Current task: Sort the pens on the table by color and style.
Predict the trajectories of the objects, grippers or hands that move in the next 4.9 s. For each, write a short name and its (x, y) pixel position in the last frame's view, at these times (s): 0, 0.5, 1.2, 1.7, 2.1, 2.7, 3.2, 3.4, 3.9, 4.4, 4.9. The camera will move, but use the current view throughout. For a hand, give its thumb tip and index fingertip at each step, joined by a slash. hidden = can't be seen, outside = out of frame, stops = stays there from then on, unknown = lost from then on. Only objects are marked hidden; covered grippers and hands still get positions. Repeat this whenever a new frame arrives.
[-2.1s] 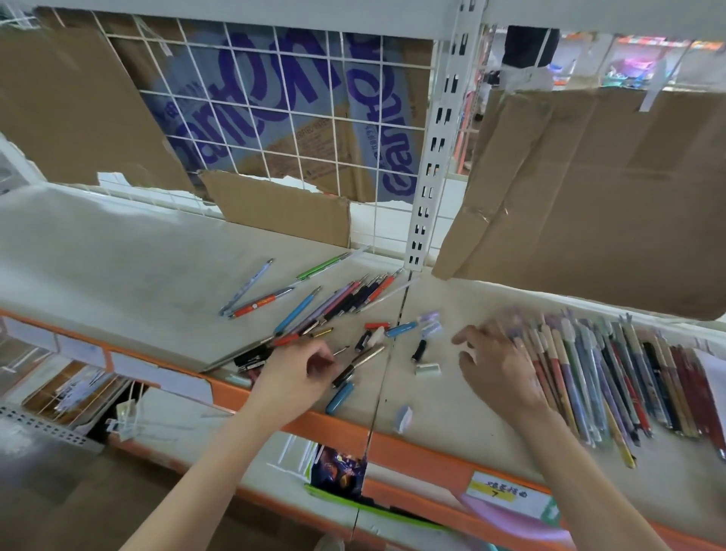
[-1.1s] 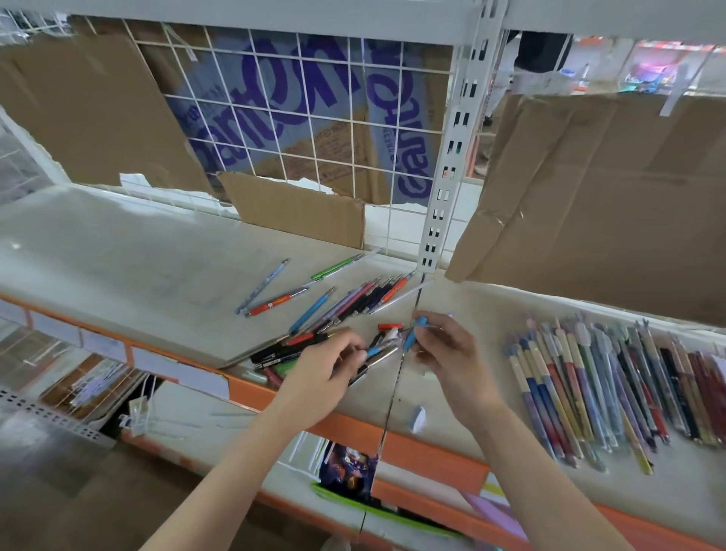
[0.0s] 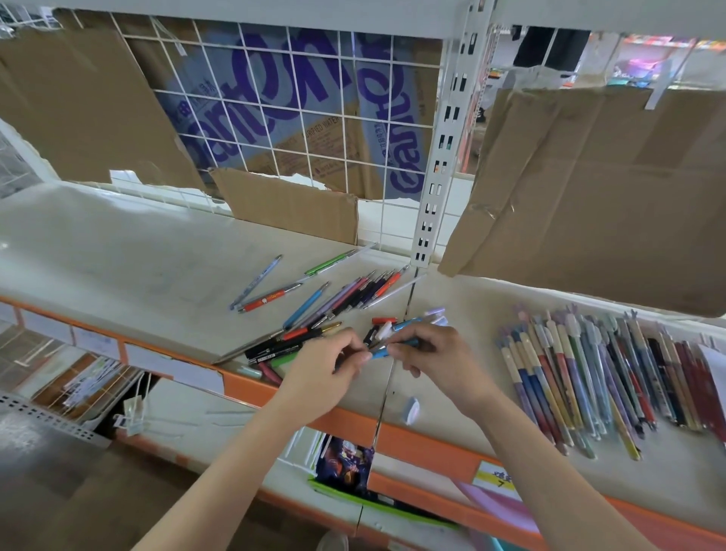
blue pen: (366, 357) (390, 344) (482, 374) (497, 372) (511, 371) stops
blue pen cap: (406, 344) (410, 336) (474, 325) (486, 338) (495, 348) stops
slim white pen: (397, 290) (397, 290) (397, 290) (397, 290) (408, 295) (401, 329) (399, 337) (397, 339) (398, 359) (397, 363) (396, 348)
pale green pen cap: (432, 364) (432, 364) (432, 364) (432, 364) (439, 357) (449, 346) (458, 337) (461, 333) (450, 339) (449, 348) (443, 351)
left hand: (367, 354)/(365, 366) (385, 354)/(381, 352) (364, 336)/(372, 326) (373, 306)/(373, 305) (384, 293)/(380, 294) (394, 321)/(370, 320) (382, 344)/(389, 332) (371, 341)/(380, 324) (375, 339)/(367, 333) (386, 366)/(375, 354) (376, 355)/(371, 350)
right hand: (388, 349)/(387, 348) (404, 331)/(401, 332) (463, 326)/(471, 311) (443, 353)/(439, 346) (432, 359)/(437, 363) (422, 349)/(430, 355) (457, 346)/(451, 334) (463, 332)/(462, 325) (446, 345)/(443, 336) (449, 356)/(449, 345) (445, 358)/(443, 346)

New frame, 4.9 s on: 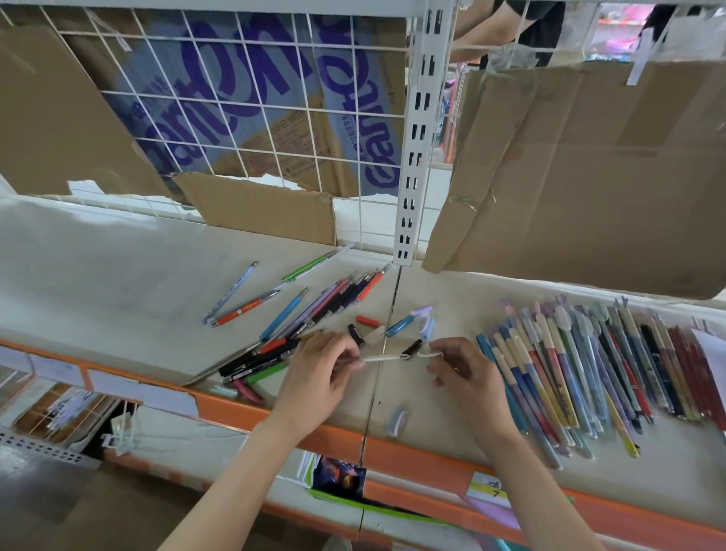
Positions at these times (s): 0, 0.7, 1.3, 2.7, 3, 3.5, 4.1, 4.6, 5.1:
slim white pen: (375, 359) (376, 359) (346, 331) (358, 337) (363, 341) (358, 345) (468, 385) (490, 376) (490, 376)
pale green pen cap: (429, 354) (424, 356) (374, 337) (404, 371) stops
translucent white pen cap: (375, 335) (375, 335) hidden (413, 322) (408, 325) (389, 331) (467, 307) (474, 340) (474, 340)
red pen cap: (368, 322) (368, 322) (368, 322) (368, 322) (368, 322) (368, 322) (368, 322) (384, 320) (404, 318)
left hand: (359, 363)/(354, 358) (359, 366)/(359, 360) (327, 339)/(328, 339) (342, 345)/(343, 345) (347, 348)/(346, 348) (342, 348)/(342, 355) (365, 307)/(371, 302) (371, 276)/(367, 270) (370, 292)/(364, 293)
right hand: (432, 361)/(429, 350) (426, 364)/(423, 351) (372, 338)/(364, 323) (411, 308)/(397, 305) (397, 322)/(395, 324) (375, 330)/(375, 337) (447, 300)/(463, 297) (370, 318)/(376, 308) (401, 318)/(401, 317)

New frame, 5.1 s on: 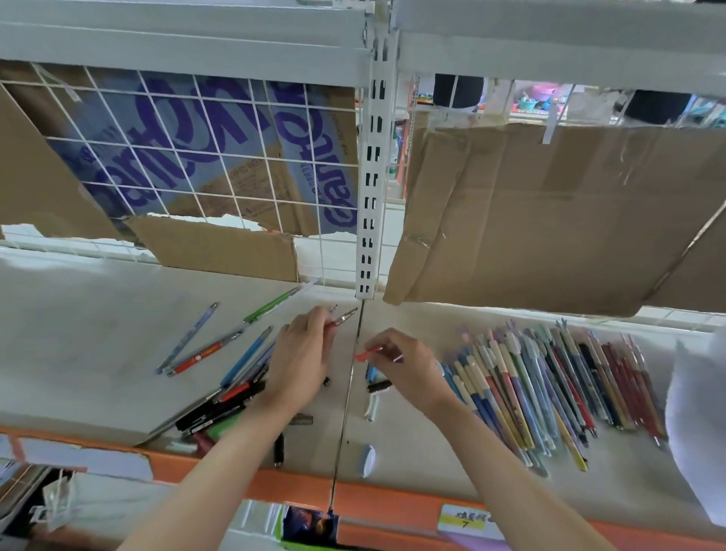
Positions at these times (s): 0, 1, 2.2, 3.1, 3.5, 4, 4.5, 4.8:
red pen: (335, 323) (325, 388) (449, 421) stops
red pen cap: (368, 354) (351, 374) (426, 380) stops
orange-red patterned pen: (204, 353) (204, 353) (204, 353) (201, 353) (204, 360) (254, 384) (275, 384) (288, 377)
orange-red pen cap: (232, 393) (232, 393) (232, 393) (295, 388) (303, 363) (324, 357) (311, 361) (313, 351)
left hand: (334, 329)/(327, 331) (321, 382)/(321, 393) (213, 371)/(222, 368) (188, 361)/(195, 357) (195, 353)/(190, 352) (249, 387)/(259, 387) (276, 385)/(283, 389) (290, 373)/(301, 399)
right hand: (365, 354)/(365, 353) (354, 372)/(346, 373) (301, 384)/(295, 387) (296, 372)/(289, 372) (303, 366)/(303, 370) (335, 345)/(336, 352) (320, 351)/(324, 353) (319, 345)/(316, 347)

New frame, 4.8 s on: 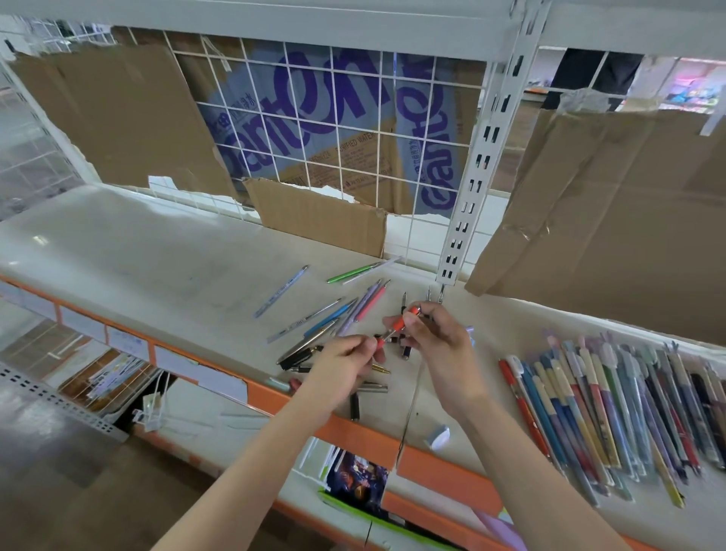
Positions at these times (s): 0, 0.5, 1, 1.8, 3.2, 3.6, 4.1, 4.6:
orange-red patterned pen: (382, 337) (494, 407) (516, 412) stops
orange-red pen cap: (405, 319) (471, 341) (491, 369) stops
pink pen: (371, 302) (371, 302) (371, 302) (382, 304) (379, 349) (491, 416) (509, 422) (509, 422)
pink pen cap: hidden hidden hidden (447, 328) (403, 336) (467, 349) (480, 378) (480, 378)
silver pen cap: (368, 386) (368, 386) (368, 386) (368, 386) (368, 386) (368, 386) (382, 385) (396, 384)
left hand: (375, 338)/(383, 363) (339, 341)/(345, 341) (313, 325)/(317, 326) (368, 309)/(363, 312) (369, 347)/(379, 370) (337, 341)/(340, 339) (298, 340)/(302, 336) (348, 347)/(347, 339)
right hand: (406, 316)/(402, 318) (462, 337)/(469, 337) (294, 377)/(302, 371) (441, 333)/(437, 329) (395, 336)/(394, 337) (460, 352)/(469, 346) (342, 391)/(342, 393) (398, 388)/(409, 397)

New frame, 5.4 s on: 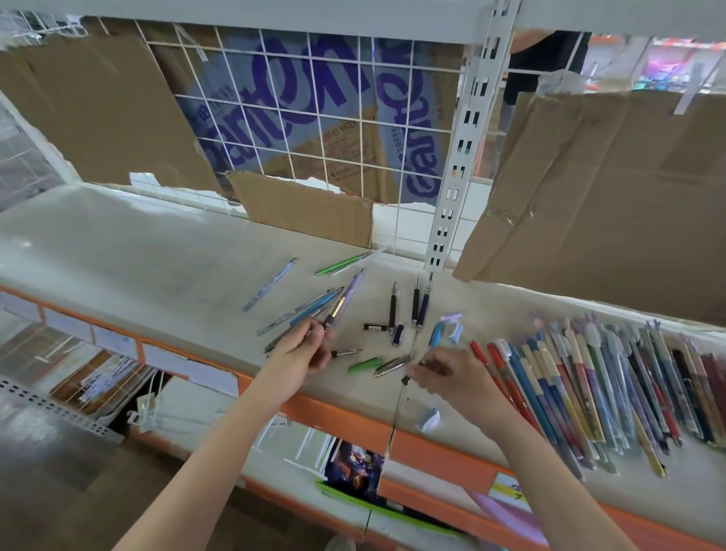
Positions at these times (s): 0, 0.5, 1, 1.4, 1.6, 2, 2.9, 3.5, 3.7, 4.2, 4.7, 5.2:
black pen with gold tip: (329, 319) (335, 340) (351, 352) (345, 357) (283, 327) (282, 334) (352, 353) (471, 384) (499, 424) (504, 386) stops
black pen cap with gold trim: hidden hidden (282, 352) (282, 352) (287, 349) (295, 345) (389, 339) (460, 321) (475, 362) (492, 361) stops
dark pen with silver tip: (341, 353) (341, 353) (341, 353) (341, 353) (341, 353) (341, 353) (341, 353) (341, 353) (341, 353) (332, 350) (333, 335) (350, 350)
black pen cap: (417, 371) (404, 322) (398, 331) (403, 337) (376, 359) (367, 373) stops
silver pen cap: (391, 366) (391, 366) (391, 366) (391, 366) (391, 366) (391, 366) (391, 366) (391, 366) (391, 366) (388, 367) (390, 368) (417, 324)
left hand: (320, 327)/(329, 344) (340, 347)/(347, 357) (350, 363)/(354, 370) (351, 363)/(354, 374) (293, 333)/(288, 336) (298, 342)/(300, 336) (363, 349)/(370, 367) (368, 331)/(373, 338) (333, 338)/(341, 334) (330, 353)/(326, 340) (332, 339)/(332, 343) (355, 348)/(358, 351)
right hand: (405, 370)/(418, 382) (407, 320)/(405, 316) (404, 327)/(399, 319) (408, 333)/(406, 327) (367, 352)/(368, 347) (370, 342)/(365, 342) (392, 325)/(384, 333) (448, 320)/(455, 310) (469, 358)/(464, 346) (386, 362)/(379, 357) (386, 379)/(384, 360) (419, 320)/(416, 313)

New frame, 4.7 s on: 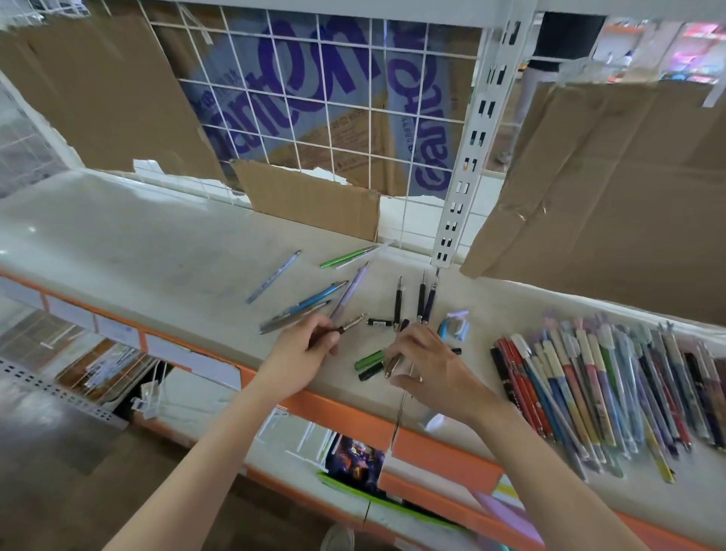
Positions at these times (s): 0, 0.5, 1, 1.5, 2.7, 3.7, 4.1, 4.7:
dark pen with silver tip: (337, 331) (354, 346) (339, 332) (345, 337) (437, 349) (500, 386) (500, 386) hidden
black pen cap: (371, 371) (371, 371) (371, 371) (398, 330) (464, 311) (489, 359) (489, 359) hidden
silver pen cap: (394, 365) (423, 321) (405, 360) (401, 372) stops
slim metallic pen: (298, 318) (298, 318) (298, 318) (298, 318) (298, 318) (320, 295) (326, 318) (369, 321)
black cap with white label: (380, 323) (380, 323) (380, 323) (380, 323) (380, 323) (345, 308) (376, 302) (407, 296)
left hand: (336, 334)/(336, 338) (359, 344)/(363, 347) (342, 331)/(338, 335) (349, 341)/(354, 343) (376, 321)/(377, 329) (316, 303)/(315, 313) (323, 324)/(333, 330) (366, 326)/(376, 330)
right hand: (390, 376)/(388, 356) (425, 317)/(422, 310) (395, 349)/(393, 335) (397, 334)/(399, 332) (460, 310)/(463, 303) (356, 311)/(346, 291) (377, 305)/(367, 293) (407, 292)/(411, 286)

